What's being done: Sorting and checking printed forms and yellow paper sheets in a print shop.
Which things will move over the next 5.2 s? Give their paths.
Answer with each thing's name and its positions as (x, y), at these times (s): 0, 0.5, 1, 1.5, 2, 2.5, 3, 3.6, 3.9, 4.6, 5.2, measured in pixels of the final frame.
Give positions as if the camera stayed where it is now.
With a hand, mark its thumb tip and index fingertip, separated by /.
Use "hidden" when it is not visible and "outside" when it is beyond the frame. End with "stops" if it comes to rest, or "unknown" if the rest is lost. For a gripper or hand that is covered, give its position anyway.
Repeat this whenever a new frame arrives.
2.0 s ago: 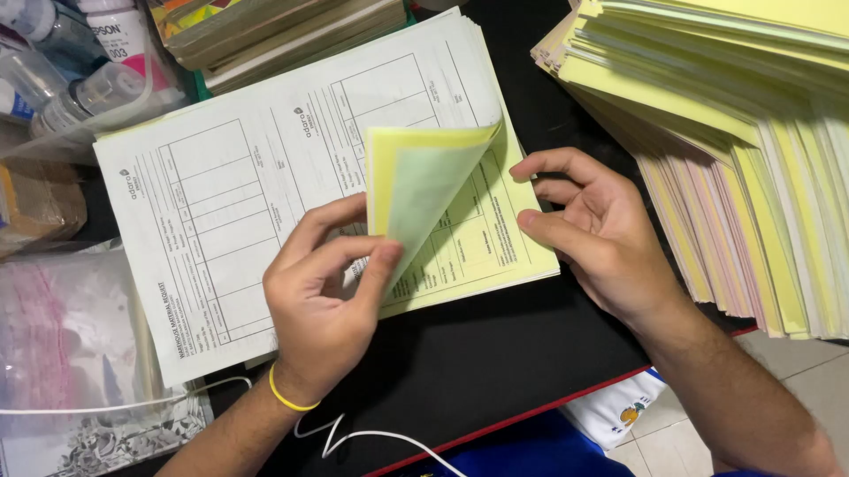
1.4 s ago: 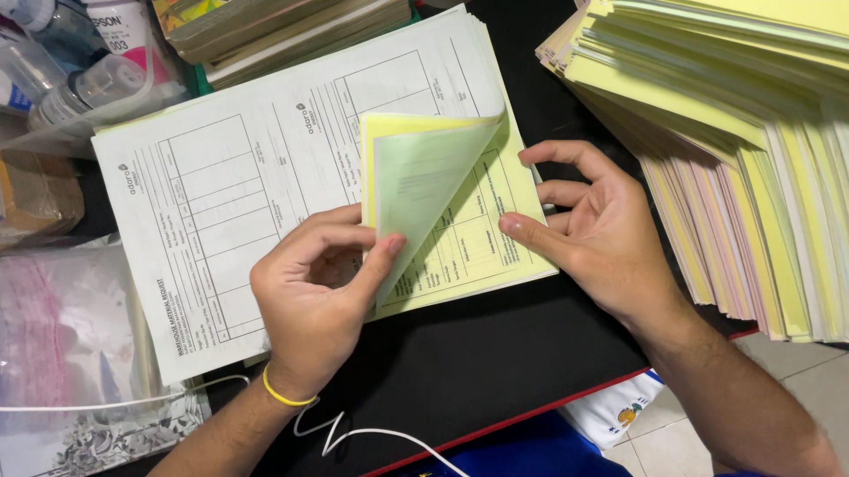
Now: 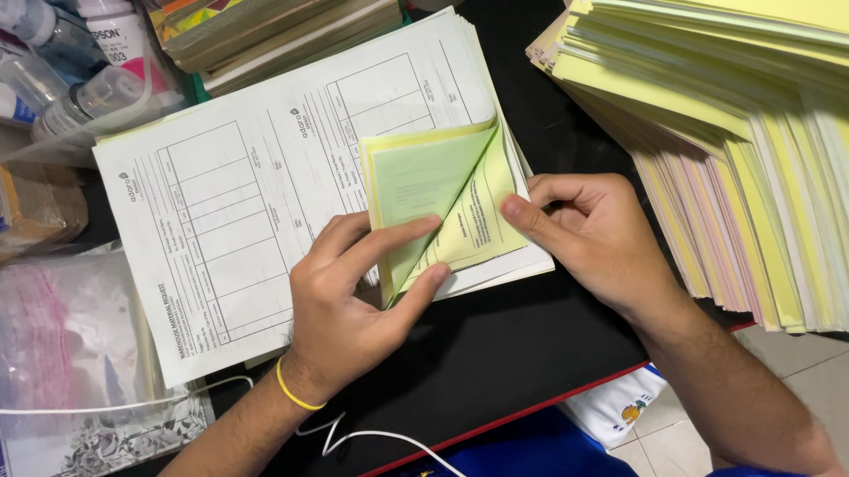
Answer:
left hand: (443, 263)/(428, 223) (431, 256)/(433, 227) (420, 250)/(430, 224) (426, 250)/(425, 219) (432, 257)/(426, 222) (419, 249)/(414, 230) (398, 238)/(372, 258) (420, 261)/(419, 227) (391, 253)/(415, 220) (463, 287)/(436, 226) (406, 236)/(405, 233)
right hand: (504, 204)/(525, 238) (511, 217)/(534, 159) (508, 221)/(511, 246) (509, 226)/(514, 244) (506, 219)/(531, 247) (509, 220)/(549, 246) (510, 218)/(527, 242) (506, 223)/(503, 225) (510, 238)/(500, 183) (502, 211)/(536, 243) (522, 201)/(553, 233)

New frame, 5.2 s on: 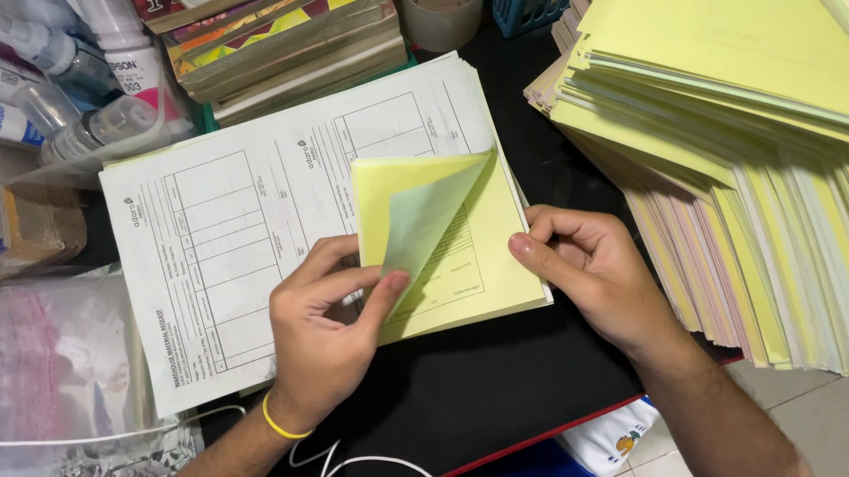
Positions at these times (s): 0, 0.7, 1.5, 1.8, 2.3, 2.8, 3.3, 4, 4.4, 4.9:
left hand: (400, 272)/(400, 270) (457, 321)/(419, 247) (446, 303)/(442, 257) (432, 292)/(438, 256) (426, 290)/(435, 256) (452, 318)/(431, 254) (458, 318)/(439, 279) (426, 290)/(416, 285) (411, 282)/(395, 238) (430, 290)/(430, 278)
right hand: (514, 241)/(543, 273) (496, 267)/(480, 238) (509, 252)/(500, 264) (511, 248)/(513, 273) (516, 250)/(505, 263) (510, 258)/(504, 260) (505, 260)/(514, 270) (508, 255)/(516, 270) (505, 256)/(516, 270) (498, 256)/(533, 279)

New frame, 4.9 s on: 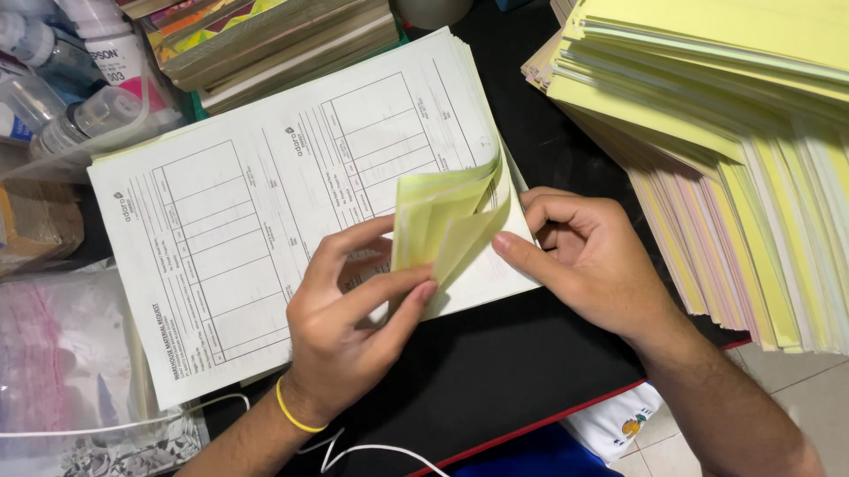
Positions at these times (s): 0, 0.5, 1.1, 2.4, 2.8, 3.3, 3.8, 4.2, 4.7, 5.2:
bundle of printed forms with yellow and green copy sheets: (308, 217) (309, 217) (306, 221) (425, 426) (420, 459) (465, 455) outside outside outside outside
left hand: (427, 278)/(427, 265) (411, 267)/(401, 260) (380, 253)/(346, 193) outside outside outside outside outside outside outside
right hand: (498, 242)/(534, 265) (499, 242)/(539, 266) (507, 225)/(510, 232) (686, 360)/(699, 315) (636, 412)/(686, 393) (655, 427)/(675, 389) (709, 437)/(654, 472) (637, 466)/(619, 418) outside/(726, 439) outside

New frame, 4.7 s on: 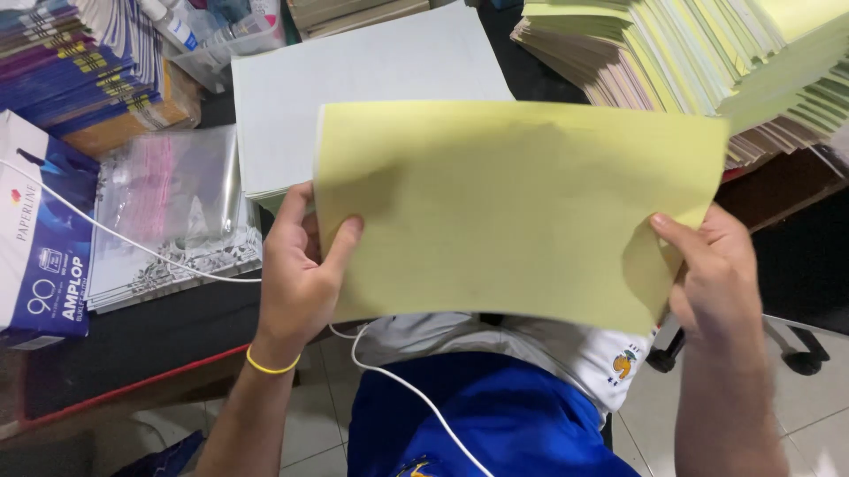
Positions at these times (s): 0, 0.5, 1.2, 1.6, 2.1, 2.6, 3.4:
bundle of printed forms with yellow and green copy sheets: (515, 212) (512, 117) (516, 119) (515, 113) (512, 108) (510, 110) (521, 115)
left hand: (357, 220)/(346, 192) (364, 195)/(340, 186) (363, 166)/(332, 147) (363, 172)/(321, 145) (366, 176)/(328, 147) (362, 172)/(330, 139) (367, 178)/(342, 158)
right hand: (655, 221)/(650, 195) (650, 170)/(668, 124) (633, 157)/(675, 108) (635, 154)/(679, 109) (624, 158)/(669, 120) (627, 161)/(656, 126) (639, 164)/(689, 109)

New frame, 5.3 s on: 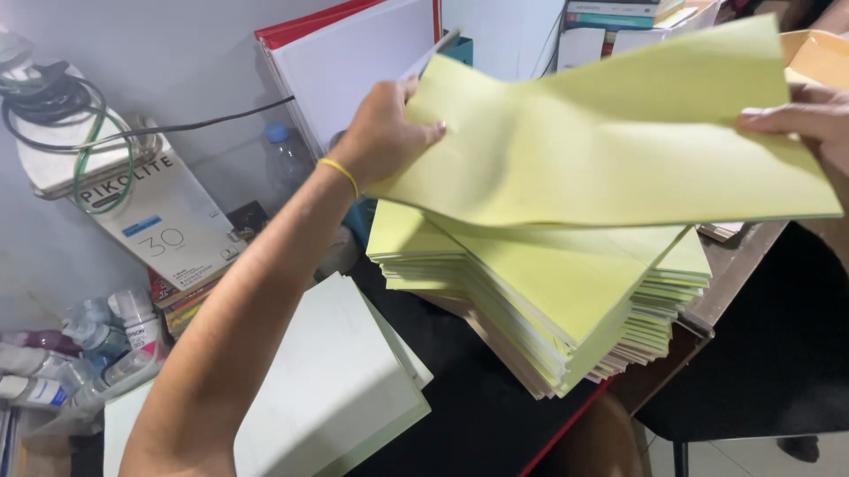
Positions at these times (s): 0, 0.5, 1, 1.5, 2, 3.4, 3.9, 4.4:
bundle of printed forms with yellow and green copy sheets: (604, 143) (547, 175) (540, 191) (542, 187) (537, 193) (434, 235) stops
left hand: (445, 129)/(435, 96) (435, 165)/(423, 126) (436, 169)/(417, 138) (412, 170)/(407, 145) (412, 172)/(407, 151) (459, 315)/(451, 268) (397, 456)/(357, 420) (354, 432)/(348, 415)
right hand: (766, 153)/(752, 119) (666, 165)/(672, 140) (686, 175)/(707, 126) (694, 201)/(693, 147) (708, 192)/(698, 143) (736, 292)/(747, 295) (476, 428)/(461, 412) (436, 405)/(425, 380)

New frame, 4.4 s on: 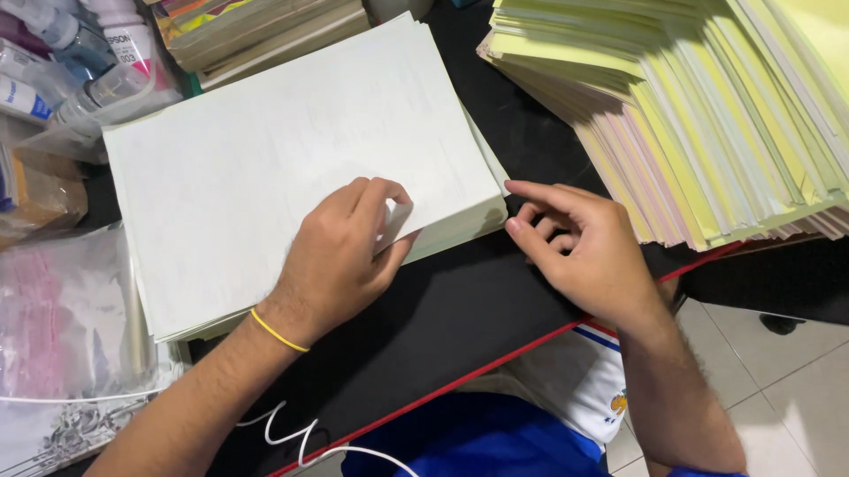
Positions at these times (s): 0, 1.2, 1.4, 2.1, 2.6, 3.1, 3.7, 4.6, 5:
left hand: (402, 231)/(399, 211) (421, 233)/(395, 174) (403, 216)/(390, 169) (415, 217)/(402, 191) (388, 193)/(385, 193) (389, 196)/(386, 190) (366, 186)/(346, 171) (382, 191)/(370, 175) (386, 207)/(392, 199)
right hand: (512, 224)/(503, 191) (481, 169)/(459, 138) (490, 161)/(462, 136) (485, 164)/(466, 124) (491, 166)/(473, 114) (489, 171)/(474, 152) (470, 155)/(479, 185) (479, 144)/(471, 96) (480, 156)/(481, 103)

